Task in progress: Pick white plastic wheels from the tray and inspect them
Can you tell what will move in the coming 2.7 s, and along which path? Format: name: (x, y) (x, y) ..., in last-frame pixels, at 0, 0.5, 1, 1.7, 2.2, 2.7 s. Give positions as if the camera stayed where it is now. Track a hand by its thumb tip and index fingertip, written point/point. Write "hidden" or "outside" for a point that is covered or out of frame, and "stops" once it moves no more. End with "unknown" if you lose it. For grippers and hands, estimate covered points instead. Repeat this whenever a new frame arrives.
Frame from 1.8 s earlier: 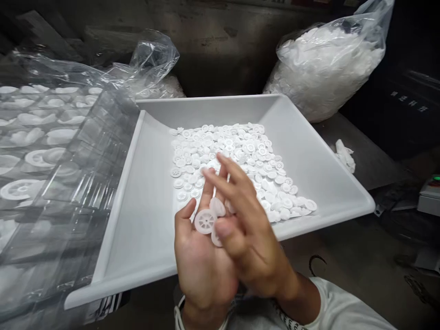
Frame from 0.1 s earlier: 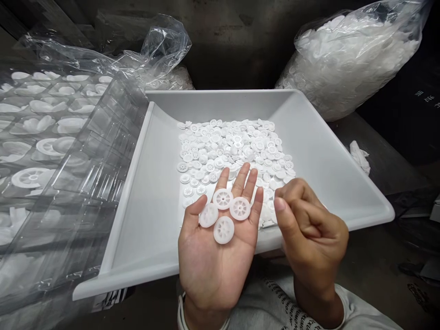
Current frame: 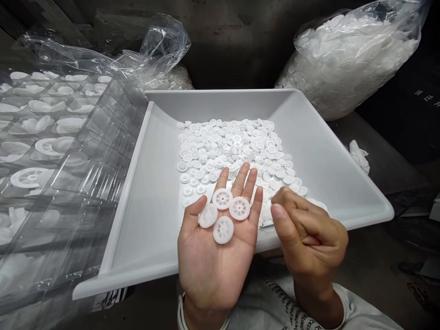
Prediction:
handful of white plastic wheels: (223, 214) (220, 214) (227, 217) (225, 217) (225, 218) (230, 218)
right hand: (271, 212)/(311, 251) (254, 220)/(296, 250) (237, 254)/(260, 279) (250, 258)/(280, 285) (305, 285)/(335, 295) (243, 256)/(249, 266)

